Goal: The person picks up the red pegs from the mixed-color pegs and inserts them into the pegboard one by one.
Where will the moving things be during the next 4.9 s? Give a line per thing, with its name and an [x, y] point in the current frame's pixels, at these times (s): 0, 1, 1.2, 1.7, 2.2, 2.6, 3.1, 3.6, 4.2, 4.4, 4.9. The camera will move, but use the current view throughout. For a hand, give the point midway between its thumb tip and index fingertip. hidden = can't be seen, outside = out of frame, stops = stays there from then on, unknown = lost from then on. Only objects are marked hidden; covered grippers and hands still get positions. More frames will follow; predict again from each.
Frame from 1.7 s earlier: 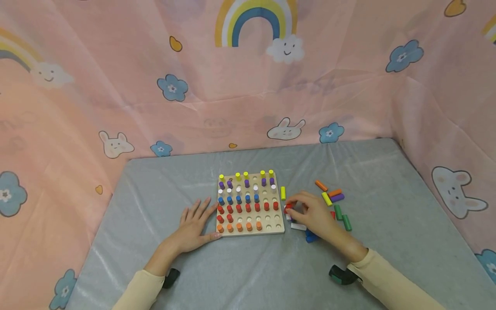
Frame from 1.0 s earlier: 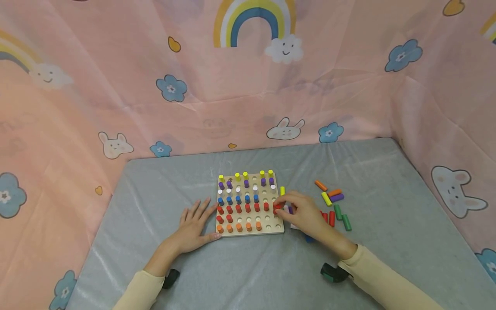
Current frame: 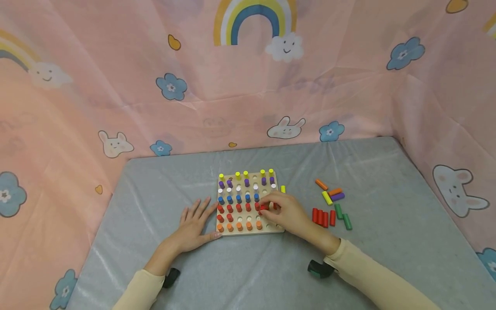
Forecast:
red wooden peg: [263, 208] [257, 206] [254, 207] [251, 207] [247, 208] [243, 209] [241, 213] [240, 215] stops
right hand: [266, 209] [260, 206] [258, 207] [254, 208] [251, 209] [247, 210] [246, 213] [246, 214] [245, 214] [246, 214] [249, 209]

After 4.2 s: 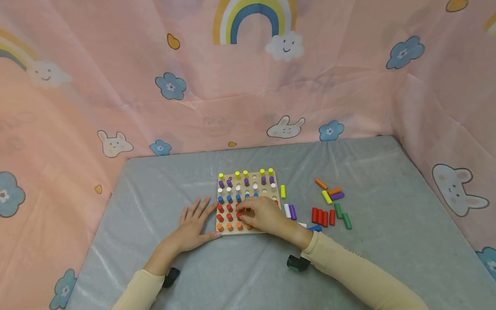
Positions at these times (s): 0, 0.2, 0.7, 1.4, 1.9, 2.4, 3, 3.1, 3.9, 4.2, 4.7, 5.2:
right hand: [245, 214] [245, 213] [248, 209] [268, 204] [288, 204] [300, 206] [309, 209] [309, 209] [316, 208] [315, 209] stops

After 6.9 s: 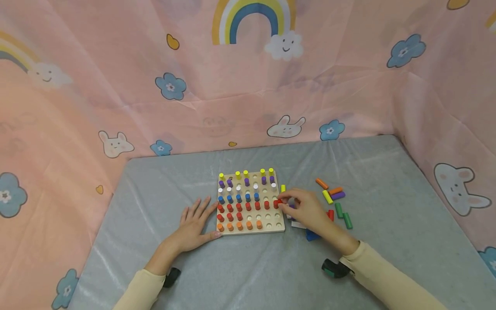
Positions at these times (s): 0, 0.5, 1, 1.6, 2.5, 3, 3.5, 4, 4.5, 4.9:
red wooden peg: [280, 201] [274, 201] [268, 202] [261, 204] [255, 207] [253, 209] [251, 211] stops
right hand: [284, 203] [278, 203] [272, 204] [267, 205] [260, 209] [258, 209] [257, 211] stops

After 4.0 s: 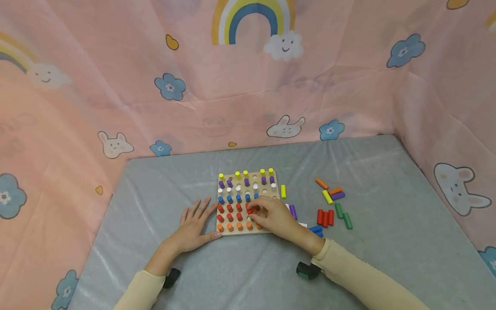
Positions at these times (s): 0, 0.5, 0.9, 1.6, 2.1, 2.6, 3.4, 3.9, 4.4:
right hand: [255, 212] [254, 213] [254, 213] [253, 213] [253, 214] [255, 211] [291, 205] [313, 208] [323, 210]

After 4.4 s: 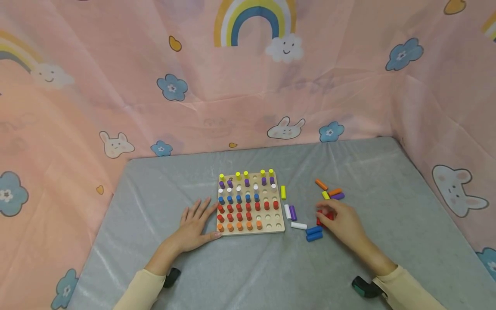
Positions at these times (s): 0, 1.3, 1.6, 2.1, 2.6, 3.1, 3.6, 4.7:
red wooden peg: [319, 218] [309, 207] [300, 203] [285, 204] [275, 207] [267, 209] [261, 211] [259, 212]
right hand: [323, 211] [313, 208] [304, 204] [289, 205] [278, 207] [271, 210] [265, 211] [264, 212]

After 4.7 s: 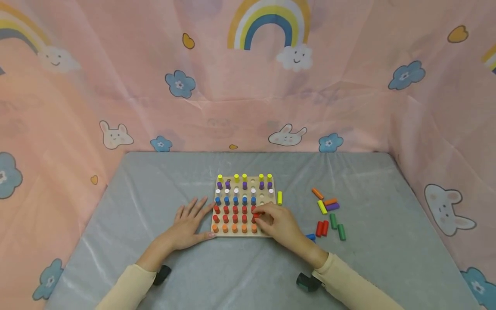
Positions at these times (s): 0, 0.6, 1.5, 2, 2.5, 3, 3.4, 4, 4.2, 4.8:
right hand: [261, 216] [259, 217] [262, 217] [280, 215] [312, 209] [323, 211] [321, 215] [321, 218] stops

